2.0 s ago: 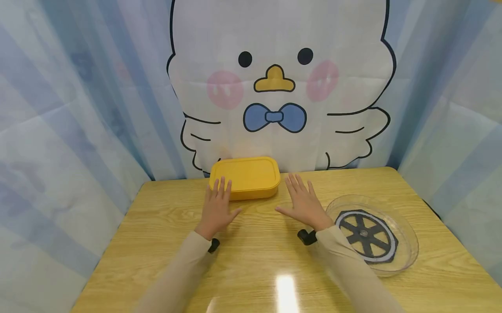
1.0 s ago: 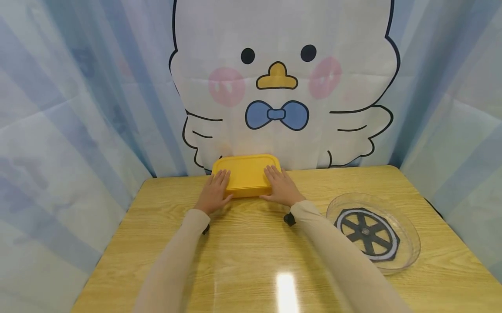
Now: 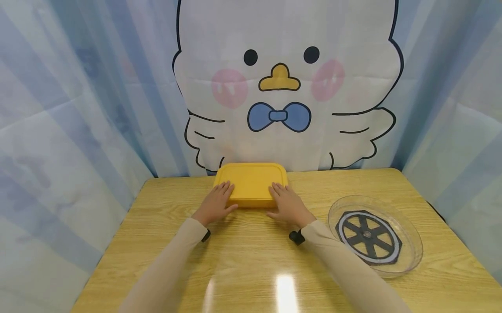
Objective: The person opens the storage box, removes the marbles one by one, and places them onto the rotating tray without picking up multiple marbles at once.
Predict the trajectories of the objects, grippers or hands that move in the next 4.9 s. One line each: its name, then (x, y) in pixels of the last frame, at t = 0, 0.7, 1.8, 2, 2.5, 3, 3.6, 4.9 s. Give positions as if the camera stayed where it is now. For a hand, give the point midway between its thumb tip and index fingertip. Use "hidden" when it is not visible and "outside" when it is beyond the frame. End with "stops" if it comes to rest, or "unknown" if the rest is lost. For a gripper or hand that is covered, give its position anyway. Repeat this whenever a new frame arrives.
yellow storage box: (251, 193) (254, 203) (258, 220) (257, 220) (261, 220) (265, 217) (268, 210) (268, 210)
yellow box lid: (251, 181) (253, 193) (256, 210) (256, 210) (260, 211) (263, 209) (266, 208) (267, 205)
left hand: (238, 195) (242, 196) (248, 202) (246, 201) (257, 217) (269, 230) (272, 240) (274, 233)
right hand: (268, 200) (265, 222) (274, 211) (273, 215) (275, 219) (280, 217) (289, 222) (288, 228)

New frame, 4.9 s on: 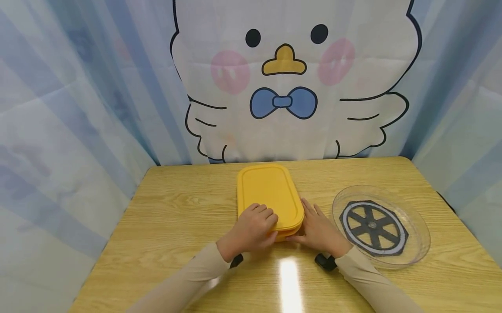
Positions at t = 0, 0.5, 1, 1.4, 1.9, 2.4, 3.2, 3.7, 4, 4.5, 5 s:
yellow box lid: (269, 197) (271, 183) (256, 167) (225, 154) (200, 168) (191, 188) (193, 196) stops
left hand: (276, 225) (276, 202) (253, 175) (207, 154) (172, 174) (165, 198) (158, 214) (157, 205) (184, 189) (240, 195) (245, 198)

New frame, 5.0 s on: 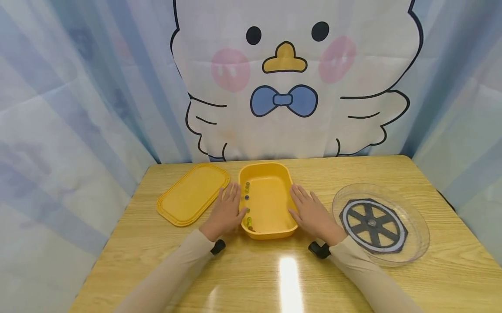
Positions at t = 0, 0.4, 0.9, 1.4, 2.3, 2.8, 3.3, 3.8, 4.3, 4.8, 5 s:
yellow storage box: (267, 200) (275, 206) (282, 209) stops
greenish glass marble: (248, 183) (248, 183) (248, 183) (248, 183) (248, 183) (254, 188) (257, 190) (262, 182) (281, 174) (319, 184) (334, 190)
left hand: (246, 196) (252, 201) (257, 203) stops
right hand: (291, 199) (299, 205) (306, 210) (298, 192) (261, 188) (260, 192) (262, 191) (265, 184) (283, 176) (321, 186) (335, 191)

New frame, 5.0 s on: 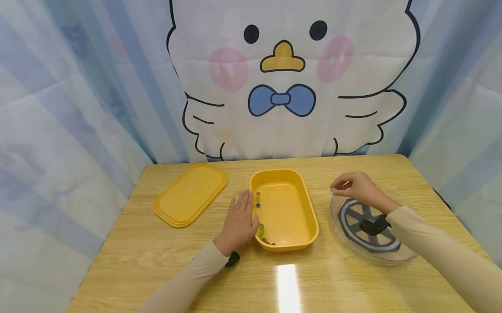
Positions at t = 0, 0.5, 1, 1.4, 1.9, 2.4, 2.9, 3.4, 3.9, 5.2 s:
greenish glass marble: (333, 190) (357, 200) (359, 203) stops
right hand: (333, 190) (356, 201) (358, 205) (357, 205) (357, 205) (356, 199) (332, 176) (290, 175) (265, 185) (258, 193)

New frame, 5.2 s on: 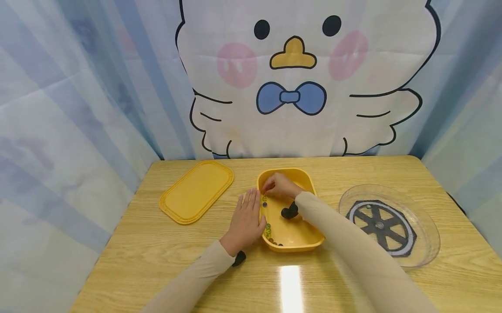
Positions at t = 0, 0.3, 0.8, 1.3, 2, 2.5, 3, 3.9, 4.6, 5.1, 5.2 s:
greenish glass marble: (264, 194) (264, 194) (264, 194) (265, 194) (267, 188) (271, 188) (276, 189) (310, 191) (350, 194) (371, 197) (374, 198)
right hand: (265, 193) (265, 193) (265, 193) (266, 193) (269, 191) (272, 189) (278, 190) (310, 192) (349, 194) (369, 198) (372, 199)

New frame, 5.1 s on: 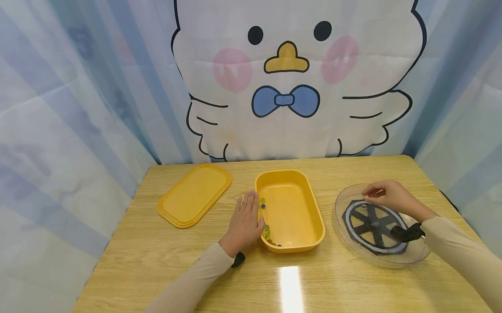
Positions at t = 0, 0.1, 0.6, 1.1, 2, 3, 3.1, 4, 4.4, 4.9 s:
greenish glass marble: (365, 197) (368, 197) (376, 203) (379, 208) (380, 209) hidden hidden (381, 209) stops
right hand: (363, 197) (366, 198) (375, 204) (376, 209) (377, 210) (340, 169) (327, 167) (267, 186) (264, 195) (264, 200)

